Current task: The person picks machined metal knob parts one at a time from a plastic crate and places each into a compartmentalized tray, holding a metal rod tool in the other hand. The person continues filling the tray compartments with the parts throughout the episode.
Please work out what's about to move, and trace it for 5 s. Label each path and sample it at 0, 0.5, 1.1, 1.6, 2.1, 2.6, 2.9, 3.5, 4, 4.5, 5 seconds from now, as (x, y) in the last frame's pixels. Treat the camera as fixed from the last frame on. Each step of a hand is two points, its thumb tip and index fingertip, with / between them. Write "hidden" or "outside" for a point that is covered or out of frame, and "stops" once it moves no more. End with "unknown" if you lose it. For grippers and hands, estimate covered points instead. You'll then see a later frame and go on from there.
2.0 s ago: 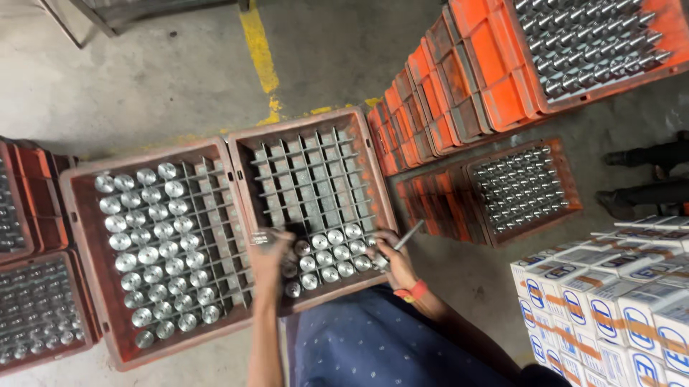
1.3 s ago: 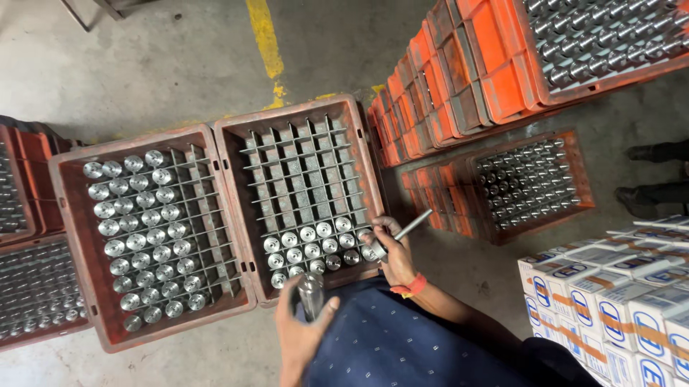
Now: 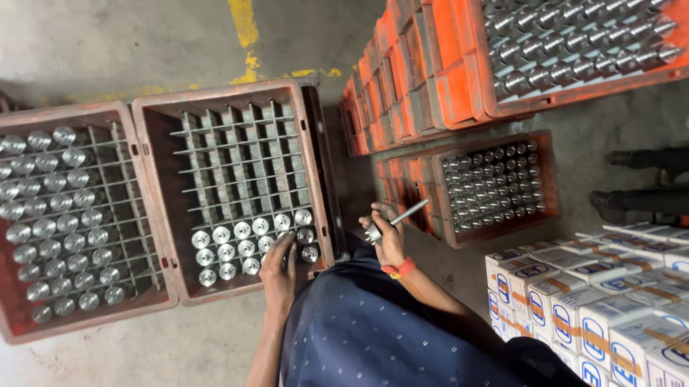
metal rod tool with round head: (394, 221) (377, 225) (307, 243) (302, 246) (318, 247) (291, 235) (308, 226) (344, 240) (309, 242) (291, 242) (301, 237)
machined steel cylinder part: (114, 296) (114, 296) (114, 296) (151, 274) (80, 299) (262, 269) (270, 266) (205, 216) stops
machined steel cylinder part: (110, 276) (110, 276) (110, 276) (110, 276) (110, 276) (110, 276) (110, 276) (110, 276) (121, 274) (211, 270) (274, 268)
left hand: (293, 247)/(289, 233) (131, 297)/(101, 278) (48, 298)/(42, 301) (173, 273)/(158, 251) (119, 290)/(106, 267) (280, 270)/(269, 249) (291, 272)/(276, 249) (199, 250)/(197, 238) (158, 272)/(135, 264) (247, 262)/(238, 254) (298, 274)/(287, 252)
right hand: (373, 207)/(371, 200) (363, 208)/(350, 223) (286, 235)/(278, 244) (283, 238)/(275, 248) (295, 243)/(287, 245) (266, 232)/(267, 226) (283, 222)/(280, 215) (329, 224)/(323, 219) (296, 234)/(287, 246) (267, 238)/(267, 236) (277, 236)/(275, 230)

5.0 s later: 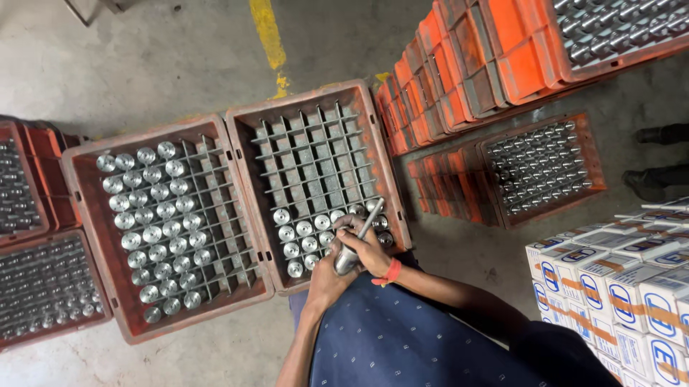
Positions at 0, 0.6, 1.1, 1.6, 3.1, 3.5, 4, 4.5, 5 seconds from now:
metal rod tool with round head: (362, 232) (388, 226) (372, 235) (351, 234) (402, 243) (383, 242) (341, 238) (366, 232) (395, 226)
machined steel cylinder part: (346, 260) (274, 198) stops
machined steel cylinder part: (201, 257) (201, 257) (208, 253) (267, 259) (269, 179) stops
machined steel cylinder part: (197, 239) (197, 239) (197, 239) (197, 239) (198, 238) (185, 256) (307, 271) (343, 264) (262, 163)
left hand: (360, 269)/(345, 250) (275, 205)/(275, 195) (224, 251)/(199, 245) (289, 250)/(283, 245) (219, 243)/(202, 232) (206, 256)/(178, 250) (323, 268)/(313, 263) (358, 277)/(343, 261) (255, 168)/(267, 150)
right hand: (339, 233)/(336, 228) (366, 215)/(366, 211) (356, 228)/(348, 239) (327, 232)/(325, 226) (381, 232)/(375, 225) (361, 234)/(355, 226) (316, 236)/(312, 228) (344, 228)/(340, 221) (374, 215)/(370, 208)

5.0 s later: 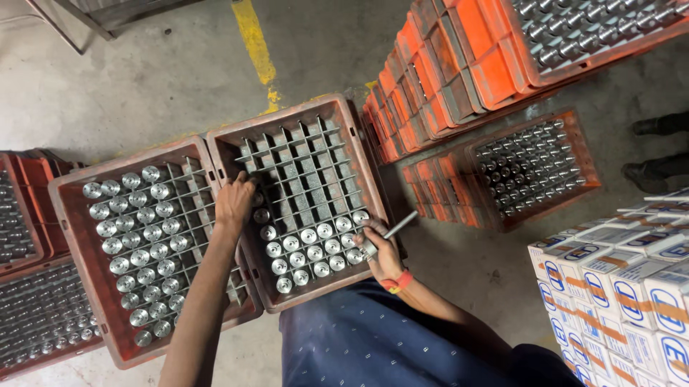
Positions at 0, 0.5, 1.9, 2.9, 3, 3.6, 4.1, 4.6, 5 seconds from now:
metal rod tool with round head: (386, 235) (399, 248) (356, 251) (410, 239) (410, 240) (374, 246) (349, 255) (350, 255) (388, 223)
machined steel cylinder part: (179, 243) (181, 243) (332, 281) (245, 162) (237, 165) stops
machined steel cylinder part: (171, 226) (171, 226) (171, 226) (171, 226) (171, 226) (175, 222) (240, 280) (330, 277) (303, 246)
left hand: (244, 185)/(255, 167) (204, 242)/(179, 231) (342, 285)/(331, 271) (244, 174)/(249, 151) (249, 183)/(251, 153) (198, 208)/(169, 204) (265, 264)/(267, 276) (339, 276)/(325, 261) (313, 246)/(293, 237)
right hand: (365, 225)/(361, 219) (376, 238)/(373, 231) (332, 247)/(330, 242) (389, 226)/(387, 219) (389, 230)/(386, 223) (351, 239)/(348, 231) (325, 253)/(323, 247) (327, 252)/(325, 247) (368, 213)/(367, 205)

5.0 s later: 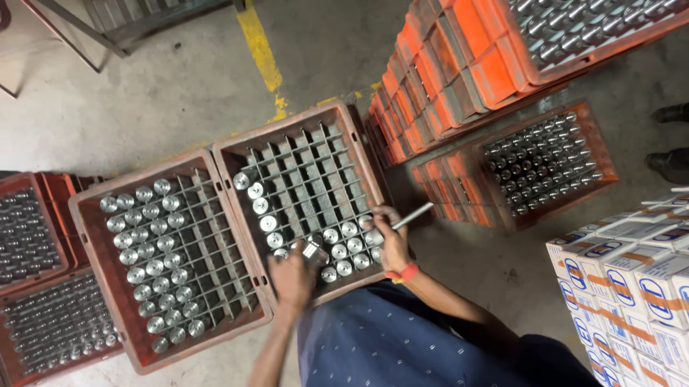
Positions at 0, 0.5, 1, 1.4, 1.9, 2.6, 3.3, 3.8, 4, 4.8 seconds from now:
metal rod tool with round head: (396, 226) (400, 241) (409, 246) (380, 252) (394, 261) (356, 257) (400, 238) (396, 254) (380, 250) (367, 254)
machined steel cylinder part: (312, 252) (244, 156) stops
machined steel cylinder part: (175, 219) (175, 219) (175, 219) (175, 219) (177, 260) (340, 284) (290, 232) stops
machined steel cylinder part: (196, 328) (196, 328) (196, 328) (196, 328) (196, 328) (196, 328) (196, 328) (202, 323) (203, 317) (330, 288)
left hand: (322, 251)/(303, 242) (241, 178)/(243, 151) (209, 279)/(195, 275) (196, 206)/(168, 195) (195, 252)/(173, 237) (357, 283)/(340, 266) (292, 259)/(295, 231) (223, 320)/(199, 313) (235, 303)/(210, 305) (348, 284)/(337, 278)
right hand: (376, 216)/(375, 209) (379, 232)/(378, 225) (387, 238)/(386, 231) (356, 247)/(353, 241) (370, 252)/(368, 245) (334, 258)/(330, 256) (378, 228)/(376, 221) (374, 247)/(371, 239) (358, 248)/(357, 241) (345, 253)/(344, 247)

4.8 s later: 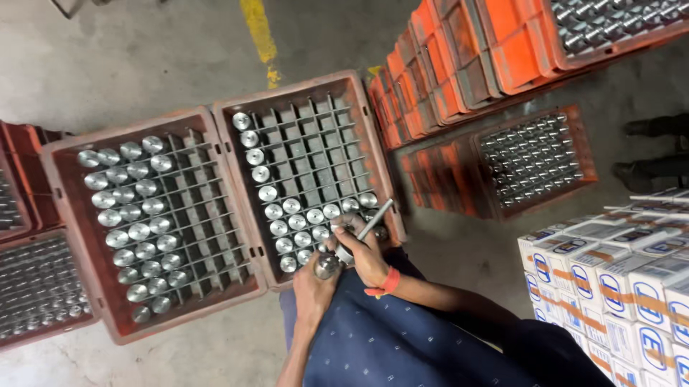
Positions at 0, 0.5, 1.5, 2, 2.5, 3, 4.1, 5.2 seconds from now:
metal rod tool with round head: (362, 235) (386, 224) (396, 231) (366, 237) (366, 231) (378, 219) (411, 236) (356, 218)
machined steel cylinder part: (327, 264) (360, 251) (307, 199) stops
machined steel cylinder part: (177, 278) (177, 278) (184, 273) (165, 295) (344, 260) (364, 248) (324, 194) (324, 194)
machined steel cylinder part: (160, 305) (160, 305) (160, 305) (160, 305) (160, 305) (160, 305) (165, 299) (323, 254)
left hand: (339, 264)/(328, 258) (369, 265)/(351, 246) (205, 271)/(179, 269) (210, 278)/(197, 273) (356, 264)/(342, 250) (369, 259)/(356, 240) (197, 287)/(177, 284) (331, 255)/(320, 246)
right hand: (339, 233)/(338, 226) (365, 218)/(362, 211) (374, 225)/(371, 219) (345, 234)/(341, 226) (342, 225)/(340, 219) (356, 221)/(351, 216) (411, 201)/(399, 210) (334, 215)/(331, 211)

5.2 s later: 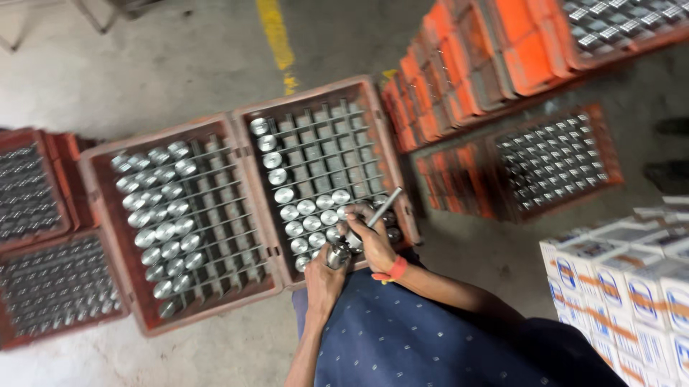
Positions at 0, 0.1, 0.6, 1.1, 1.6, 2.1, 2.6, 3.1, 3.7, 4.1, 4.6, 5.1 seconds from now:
metal rod tool with round head: (371, 221) (375, 224) (422, 213) (437, 222) (383, 236) (394, 248) (385, 229) (418, 235) (456, 222) (439, 211) (394, 228) (362, 224)
machined steel cylinder part: (338, 256) (353, 253) (364, 228) (356, 192) stops
machined steel cylinder part: (167, 309) (167, 309) (167, 309) (167, 309) (175, 303) (106, 362) (357, 262) (404, 256) (374, 186) stops
machined steel cylinder part: (181, 283) (181, 283) (181, 283) (181, 283) (181, 283) (181, 283) (181, 283) (181, 283) (181, 283) (177, 284) (169, 302) (316, 262)
left hand: (347, 258)/(336, 249) (358, 261)/(348, 247) (368, 241)/(351, 221) (293, 249)/(287, 238) (174, 296)/(173, 295) (121, 361)/(95, 349) (361, 269)/(349, 258) (402, 277)/(386, 263) (352, 230)/(348, 212) (209, 280)/(188, 272) (192, 298)/(167, 295) (334, 260)/(327, 253)
right hand: (349, 219)/(346, 215) (353, 218)/(352, 215) (402, 201)/(401, 194) (426, 208)/(415, 206) (368, 232)/(360, 247) (378, 241)/(369, 255) (367, 221)/(360, 239) (400, 228)/(393, 244) (442, 210)/(431, 221) (427, 196)/(414, 208) (378, 221)/(370, 229) (347, 216)/(332, 221)

